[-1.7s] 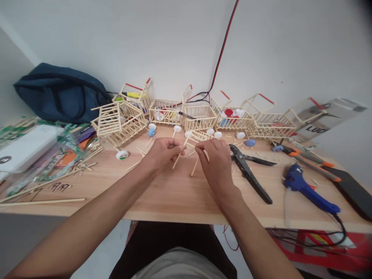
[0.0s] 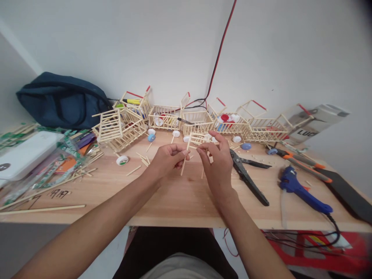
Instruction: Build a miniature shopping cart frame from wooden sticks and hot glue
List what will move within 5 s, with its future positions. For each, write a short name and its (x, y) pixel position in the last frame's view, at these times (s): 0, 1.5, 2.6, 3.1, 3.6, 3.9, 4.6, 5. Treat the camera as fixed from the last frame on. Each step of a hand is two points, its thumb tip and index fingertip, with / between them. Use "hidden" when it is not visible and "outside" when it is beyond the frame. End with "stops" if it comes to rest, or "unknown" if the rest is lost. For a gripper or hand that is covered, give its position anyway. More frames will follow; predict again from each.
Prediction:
left hand: (195, 151)/(189, 156) (185, 156)/(187, 164) (185, 157)/(188, 163) (186, 157)/(187, 164) (186, 157)/(187, 165) (187, 155)/(189, 162) (187, 153)/(189, 159) (185, 151)/(187, 156)

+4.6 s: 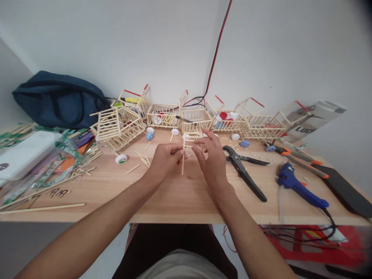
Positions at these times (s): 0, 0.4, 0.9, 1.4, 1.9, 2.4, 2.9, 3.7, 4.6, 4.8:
ladder-shaped wooden stick frame: (192, 146) (191, 144) (193, 144) (195, 145) (196, 146) (195, 146) (200, 143) stops
left hand: (186, 151)/(188, 156) (184, 149)/(186, 154) (185, 151)/(188, 158) (186, 151)/(186, 160) (188, 153)/(189, 161) (189, 152)/(191, 157) (192, 152)/(191, 152) (192, 154)/(189, 167) stops
right hand: (195, 147)/(195, 143) (196, 146)/(198, 146) (196, 146)/(196, 152) (199, 144)/(194, 150) (200, 143)/(195, 149) (198, 144)/(195, 150) (204, 142)/(199, 148) (202, 143)/(197, 149) stops

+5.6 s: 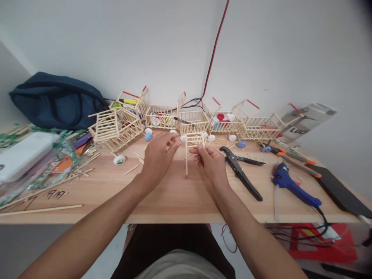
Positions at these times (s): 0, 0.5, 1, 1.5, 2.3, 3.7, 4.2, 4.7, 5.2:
ladder-shaped wooden stick frame: (195, 146) (189, 149) (185, 158) (182, 162) stops
blue hot glue gun: (285, 179) (285, 179) (285, 179) (285, 179) (285, 179) (285, 179) (308, 183) (238, 169) (216, 168)
left hand: (182, 144)/(183, 146) (181, 142)/(177, 142) (187, 158)/(184, 155) (185, 164)/(181, 160) (187, 161)/(183, 164) stops
right hand: (197, 144)/(194, 149) (191, 148)/(188, 154) (185, 157)/(186, 165) (183, 160)/(187, 168) (191, 156)/(193, 161) (319, 187)/(320, 185) (298, 184)/(309, 182) (227, 184)/(221, 181) (213, 179)/(209, 180)

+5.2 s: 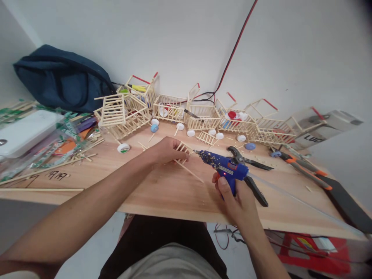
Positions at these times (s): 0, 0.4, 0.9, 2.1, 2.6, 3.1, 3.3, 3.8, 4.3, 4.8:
right hand: (220, 178)/(214, 179) (219, 178)/(216, 183) (218, 177)/(220, 187) (218, 176)/(221, 189) (218, 177)/(221, 189) (218, 177)/(221, 188) (219, 177)/(218, 183) (221, 175)/(219, 183) (219, 175)/(221, 186) (220, 176)/(220, 186)

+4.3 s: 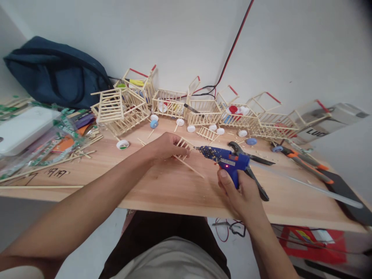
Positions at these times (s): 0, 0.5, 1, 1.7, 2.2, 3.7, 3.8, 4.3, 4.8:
blue hot glue gun: (230, 160) (231, 161) (234, 158) (229, 163) (232, 163) (304, 184) stops
right hand: (220, 171)/(222, 181) (221, 172)/(221, 181) (226, 169)/(216, 170) (220, 174)/(217, 171) (224, 173)/(219, 172) unknown

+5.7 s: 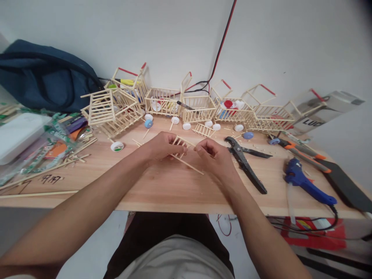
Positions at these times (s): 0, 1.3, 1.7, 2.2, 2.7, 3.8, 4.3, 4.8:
ladder-shaped wooden stick frame: (184, 151) (191, 141) (192, 129) stops
left hand: (190, 151)/(184, 153) (189, 144)/(189, 136) (192, 143)/(191, 146) (187, 141)/(188, 147) (187, 140)/(186, 147) (184, 137)/(182, 142) stops
right hand: (197, 149)/(198, 153) (203, 142)/(202, 147) (204, 132)/(204, 139) (200, 135)/(200, 141) (200, 136)/(199, 142) (197, 138)/(196, 143) stops

